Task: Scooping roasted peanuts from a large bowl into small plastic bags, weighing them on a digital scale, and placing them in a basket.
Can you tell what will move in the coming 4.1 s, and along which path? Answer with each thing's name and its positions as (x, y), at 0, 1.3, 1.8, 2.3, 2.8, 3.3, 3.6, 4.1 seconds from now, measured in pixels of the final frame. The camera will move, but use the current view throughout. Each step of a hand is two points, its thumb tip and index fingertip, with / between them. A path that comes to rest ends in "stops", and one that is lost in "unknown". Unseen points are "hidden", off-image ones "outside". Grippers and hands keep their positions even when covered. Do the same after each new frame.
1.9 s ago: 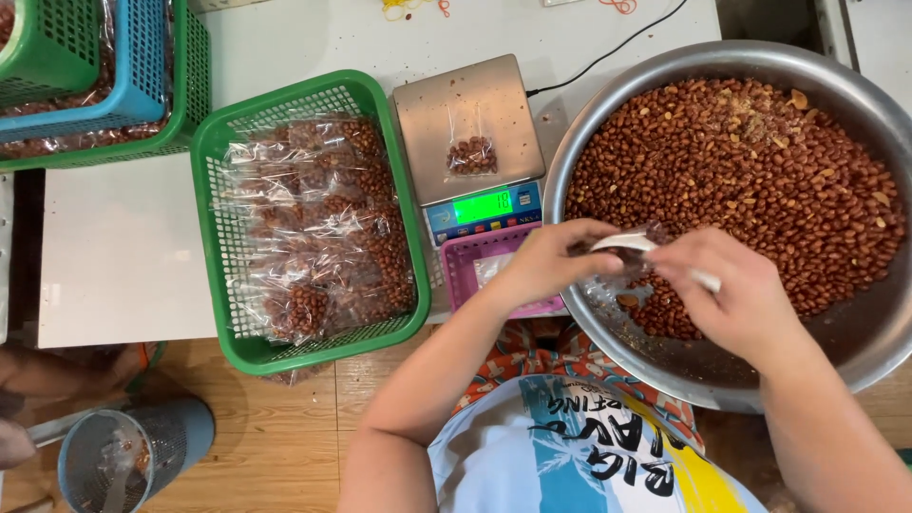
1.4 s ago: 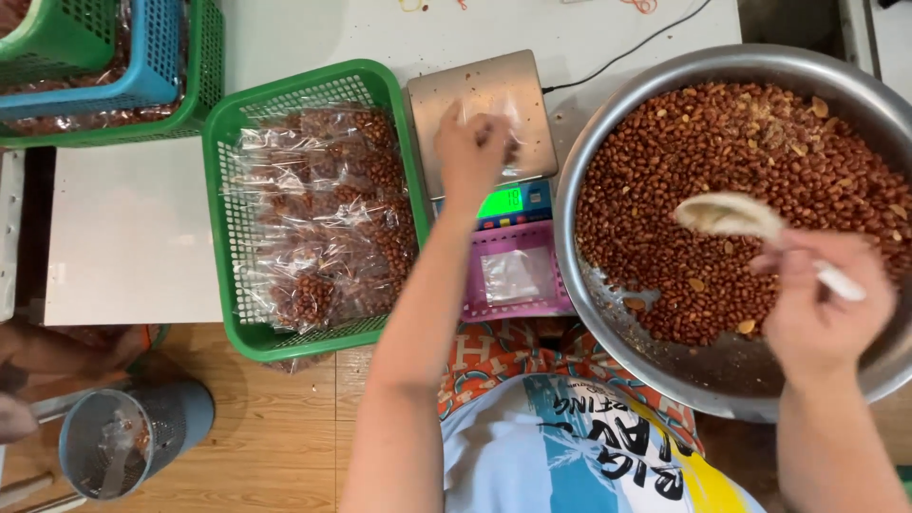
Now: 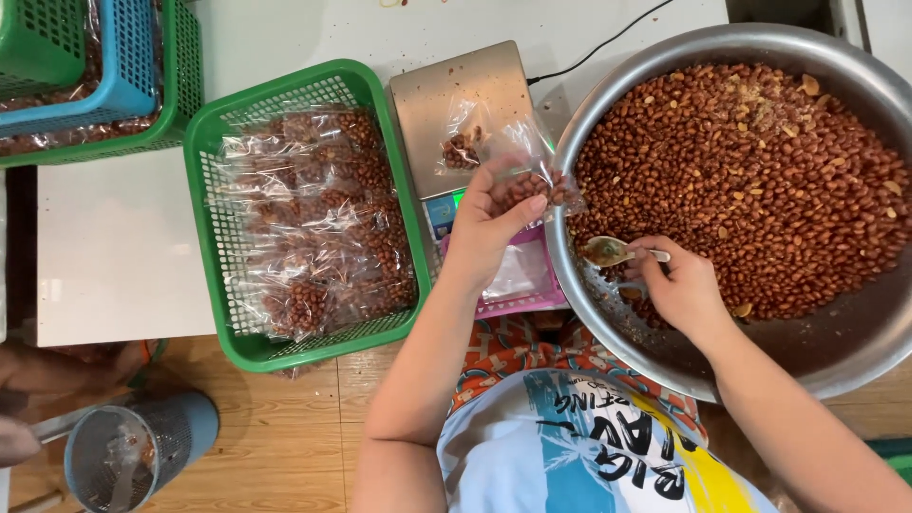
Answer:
white plastic spoon: (624, 252) (641, 251) (723, 222) (725, 221) (676, 247) (623, 256) (620, 246) (641, 242)
small clear bag of peanuts: (529, 178) (531, 205) (613, 252) (511, 162) (477, 141) (478, 146) stops
small clear bag of peanuts: (463, 143) (463, 143) (463, 143) (463, 143) (493, 129) (523, 116) (593, 175) (593, 186)
left hand: (542, 203)/(519, 159) (549, 223)/(530, 176) (613, 287)/(618, 243) (516, 147)/(528, 159) (460, 119)/(465, 137) (519, 128)/(474, 64) (584, 192)/(564, 155) (597, 224)/(582, 151)
right hand: (646, 252)/(631, 249) (669, 244)/(651, 246) (760, 241)/(742, 230) (745, 252)/(734, 240) (699, 265)/(684, 257) (634, 256)/(634, 252) (642, 246)/(629, 244) (672, 235)/(650, 239)

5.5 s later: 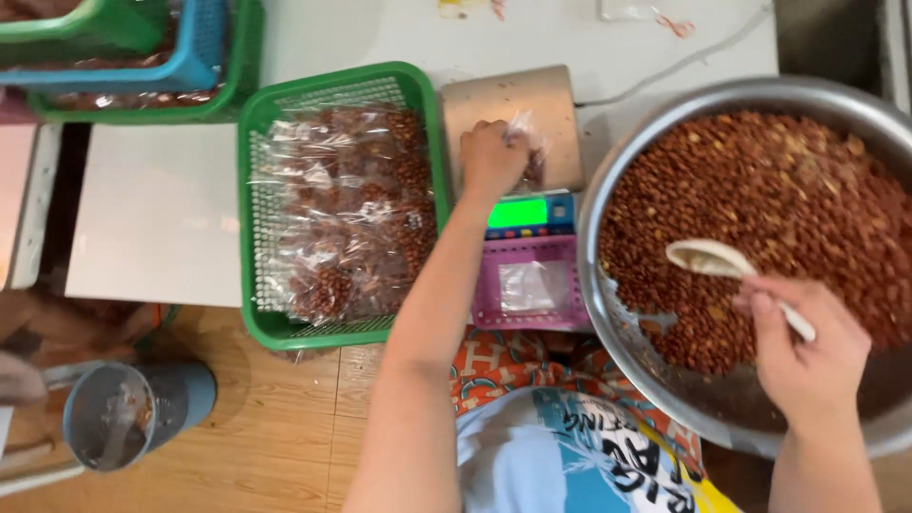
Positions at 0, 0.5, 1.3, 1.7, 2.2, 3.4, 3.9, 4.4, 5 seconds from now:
white plastic spoon: (740, 272) (711, 264) (692, 277) (656, 254) (670, 238) (688, 274) (744, 245) (652, 268) (764, 261)
small clear bag of peanuts: (526, 154) (517, 165) (517, 165) (517, 165) (517, 165) (517, 165) (520, 137) (524, 103) (622, 245)
small clear bag of peanuts: hidden hidden hidden (541, 281) (539, 277) (658, 262) (538, 155) (525, 157) (525, 157)
left hand: (516, 136)/(512, 142) (315, 238)/(327, 219) (476, 285)/(483, 278) (531, 292)/(519, 260) (512, 280)/(524, 268) (640, 284)/(650, 249) (533, 136)/(539, 143) (503, 104)/(508, 100) (622, 276)/(630, 211)
right hand: (763, 291)/(750, 285) (730, 277)/(729, 261) (706, 261)/(705, 265) (671, 239)/(661, 243) (701, 231)/(681, 235) (703, 293)/(685, 275) (763, 260)/(761, 249) (659, 267)/(654, 264) (797, 262)/(783, 257)

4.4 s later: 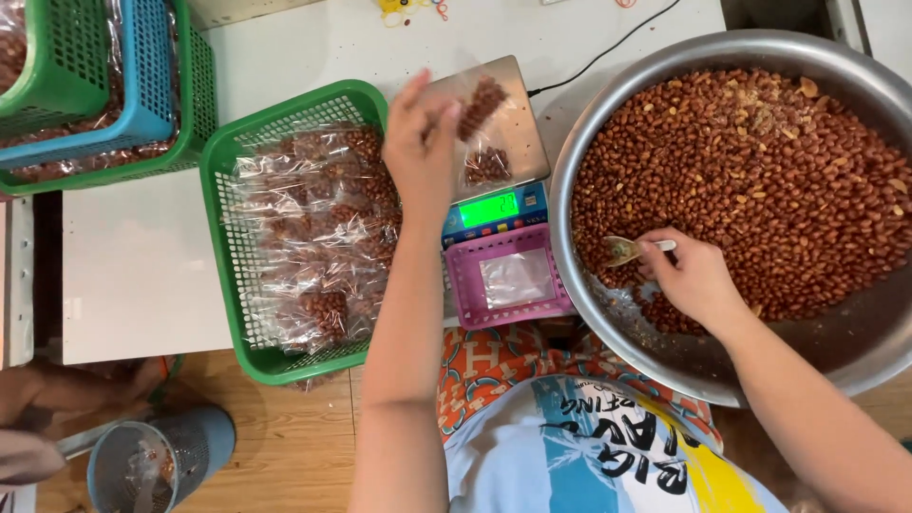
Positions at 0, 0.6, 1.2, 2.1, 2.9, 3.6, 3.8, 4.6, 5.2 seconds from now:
white plastic spoon: (637, 248) (745, 228) (720, 231) (694, 239) (638, 254) (729, 241) (750, 230) (628, 250) (630, 254)
small clear bag of peanuts: (476, 105) (599, 234) (653, 258) (490, 153) (486, 159) (481, 166) (481, 166) (458, 104) (507, 179)
small clear bag of peanuts: (486, 160) (486, 160) (486, 160) hidden (536, 163) (649, 262) (639, 255) (472, 163) (472, 163)
left hand: (454, 111)/(458, 107) (603, 266)/(601, 198) (651, 292)/(653, 226) (475, 133)/(479, 134) (546, 183)/(500, 135) (635, 302)/(643, 223) (650, 282)/(653, 233) (434, 110)/(442, 92) (526, 209)/(496, 159)
right hand: (644, 246)/(638, 244) (778, 225)/(763, 221) (740, 263)/(718, 245) (709, 249)/(708, 239) (660, 248)/(649, 247) (750, 270)/(735, 261) (766, 260)/(761, 254) (640, 253)/(635, 246) (643, 250)/(638, 248)

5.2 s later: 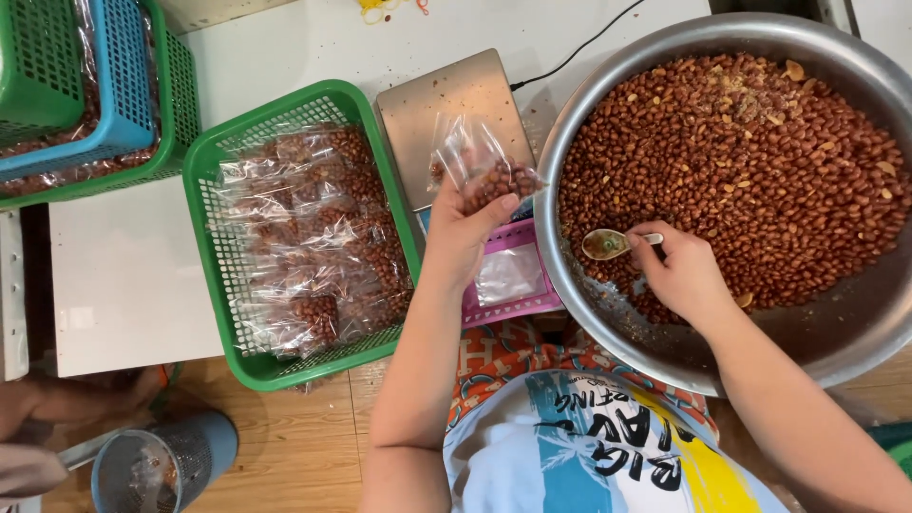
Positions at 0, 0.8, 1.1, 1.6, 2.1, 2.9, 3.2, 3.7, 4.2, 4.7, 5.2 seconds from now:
white plastic spoon: (621, 242) (617, 238) (661, 224) (710, 224) (659, 241) (632, 246) (663, 250) (644, 268) (623, 197) (664, 220) (716, 225)
small clear bag of peanuts: (492, 171) (482, 198) (506, 212) (633, 249) (461, 141) (451, 142) stops
small clear bag of peanuts: (447, 162) (447, 162) (447, 162) (447, 162) (379, 247) (319, 321) (306, 317) stops
small clear bag of peanuts: hidden hidden hidden hidden hidden hidden (520, 262) (520, 262) (523, 273) (502, 276) (594, 267)
left hand: (512, 201)/(480, 151) (506, 220)/(480, 182) (530, 243)/(507, 190) (624, 287)/(635, 224) (444, 123)/(454, 147) (326, 335)/(316, 314) (326, 320)/(299, 310) (509, 271)/(503, 246) (509, 267)/(501, 251) (483, 258)/(480, 259) (579, 255)/(573, 259)
right hand: (634, 238)/(629, 237) (638, 230)/(626, 230) (691, 224)/(674, 218) (729, 264)/(711, 242) (678, 259)/(665, 250) (651, 246)/(645, 238) (679, 239)/(691, 236) (645, 226)/(672, 255) (645, 184)/(627, 185) (699, 209)/(679, 213) (768, 213)/(741, 215)

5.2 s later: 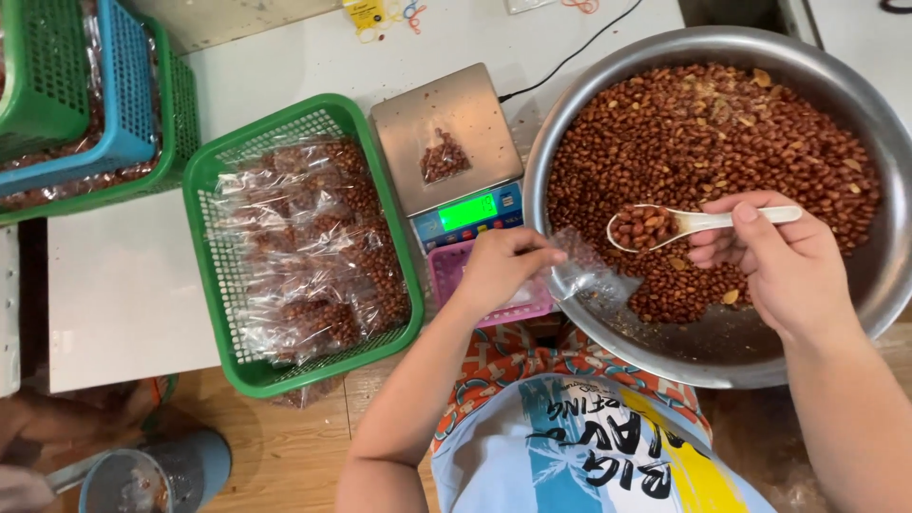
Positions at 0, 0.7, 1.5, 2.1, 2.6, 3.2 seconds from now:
white plastic spoon: (693, 222) (783, 188) (643, 244) (643, 242) (634, 255) (628, 213)
small clear bag of peanuts: (443, 154) (443, 154) (304, 208) (317, 310) (321, 321) (321, 321)
small clear bag of peanuts: (581, 268) (572, 196) (436, 155) stops
left hand: (565, 254)/(560, 258) (574, 176)/(585, 204) (287, 249)/(293, 217) (352, 310)/(324, 309) (500, 279)/(493, 260) (485, 263)/(487, 266)
right hand: (740, 209)/(716, 212) (824, 216)/(812, 194) (669, 242)/(658, 235) (666, 235)/(659, 232) (633, 225)/(659, 245) (655, 195)/(639, 205)

